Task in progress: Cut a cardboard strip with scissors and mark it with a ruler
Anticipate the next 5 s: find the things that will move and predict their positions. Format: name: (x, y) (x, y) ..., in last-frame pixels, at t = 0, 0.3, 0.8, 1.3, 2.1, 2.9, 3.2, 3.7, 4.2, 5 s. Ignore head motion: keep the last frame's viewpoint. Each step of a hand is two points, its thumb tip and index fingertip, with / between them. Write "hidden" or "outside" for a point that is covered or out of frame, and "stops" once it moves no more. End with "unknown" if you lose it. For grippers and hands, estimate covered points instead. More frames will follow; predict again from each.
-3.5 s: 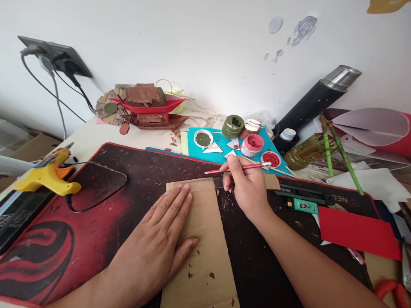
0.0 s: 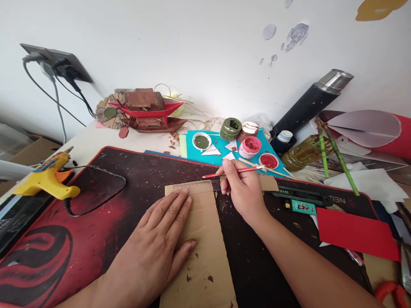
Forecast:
red pencil: (231, 173) (231, 173) (231, 173) (231, 173) (230, 174) (230, 173) (230, 173) (229, 174) (229, 174) (219, 178)
right hand: (222, 157)/(218, 177) (223, 157)/(218, 177) (223, 158)/(218, 177) (222, 157)/(217, 177) (221, 158)/(217, 178) (220, 158)/(216, 178) (221, 159)/(216, 178) (220, 159)/(216, 179) (219, 159)/(216, 180) (209, 163)/(205, 182)

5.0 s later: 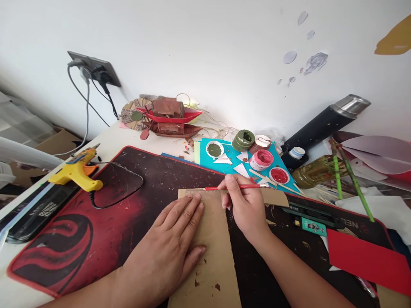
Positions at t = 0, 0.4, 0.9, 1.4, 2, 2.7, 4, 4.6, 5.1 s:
red pencil: (234, 187) (226, 187) (227, 186) (214, 179) (212, 179) stops
right hand: (226, 173)/(218, 190) (219, 175)/(212, 190) (219, 174)/(213, 190) (204, 165)/(203, 185) (204, 163)/(203, 185) (201, 165)/(200, 186) stops

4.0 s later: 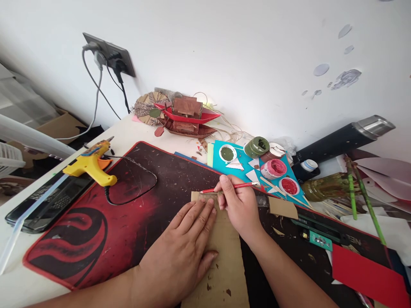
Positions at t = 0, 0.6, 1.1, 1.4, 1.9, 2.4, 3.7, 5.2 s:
red pencil: (229, 187) (229, 188) (229, 188) (230, 188) (230, 188) (229, 188) (228, 188) (250, 198)
clear plastic ruler: (231, 200) (232, 200) (232, 199) (232, 199) (232, 199) (231, 199) (232, 199) (226, 225)
left hand: (219, 249)/(219, 210) (220, 250)/(219, 210) (217, 248)/(219, 210) (215, 246)/(219, 210) (215, 247)/(220, 209) (215, 248)/(220, 209) (217, 247)/(219, 210) (218, 257)/(225, 238)
right hand: (221, 174)/(216, 193) (221, 174)/(216, 192) (221, 174)/(216, 193) (223, 174)/(217, 193) (222, 175)/(217, 193) (223, 175)/(217, 193) (220, 175)/(216, 194) (246, 182)/(234, 198)

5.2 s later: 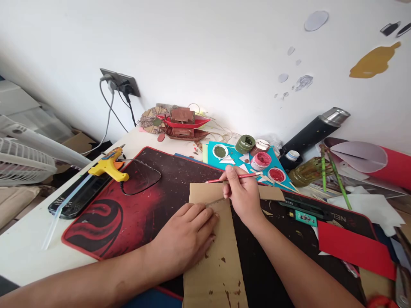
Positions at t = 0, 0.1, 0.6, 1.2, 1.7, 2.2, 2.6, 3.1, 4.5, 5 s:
red pencil: (233, 178) (238, 178) (243, 178) (243, 176) (243, 175) (242, 174) (241, 173) (241, 174) (239, 175) (238, 176)
clear plastic ruler: (217, 204) (217, 202) (217, 192) (217, 189) stops
left hand: (214, 233)/(219, 218) (213, 233)/(219, 218) (208, 220)/(212, 199) (207, 221)/(210, 195) stops
right hand: (227, 164)/(222, 181) (232, 164)/(227, 181) (238, 164)/(232, 181) (240, 161)/(234, 179) (238, 161)/(233, 179) (237, 161)/(231, 178) (236, 160)/(231, 177) (235, 161)/(229, 178) (233, 162)/(227, 180) (231, 163)/(226, 181)

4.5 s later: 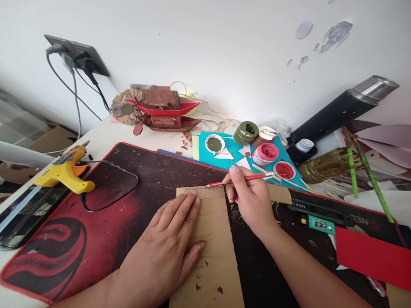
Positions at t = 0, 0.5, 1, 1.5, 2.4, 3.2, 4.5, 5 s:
clear plastic ruler: (211, 193) (211, 194) (211, 193) (211, 193) (211, 193) (211, 194) (211, 194) (210, 205)
left hand: (199, 235)/(201, 200) (200, 236)/(201, 200) (199, 236)/(202, 201) (200, 236)/(201, 201) (200, 236)/(201, 201) (200, 236)/(202, 202) (199, 237)/(202, 203) (198, 237)/(208, 216)

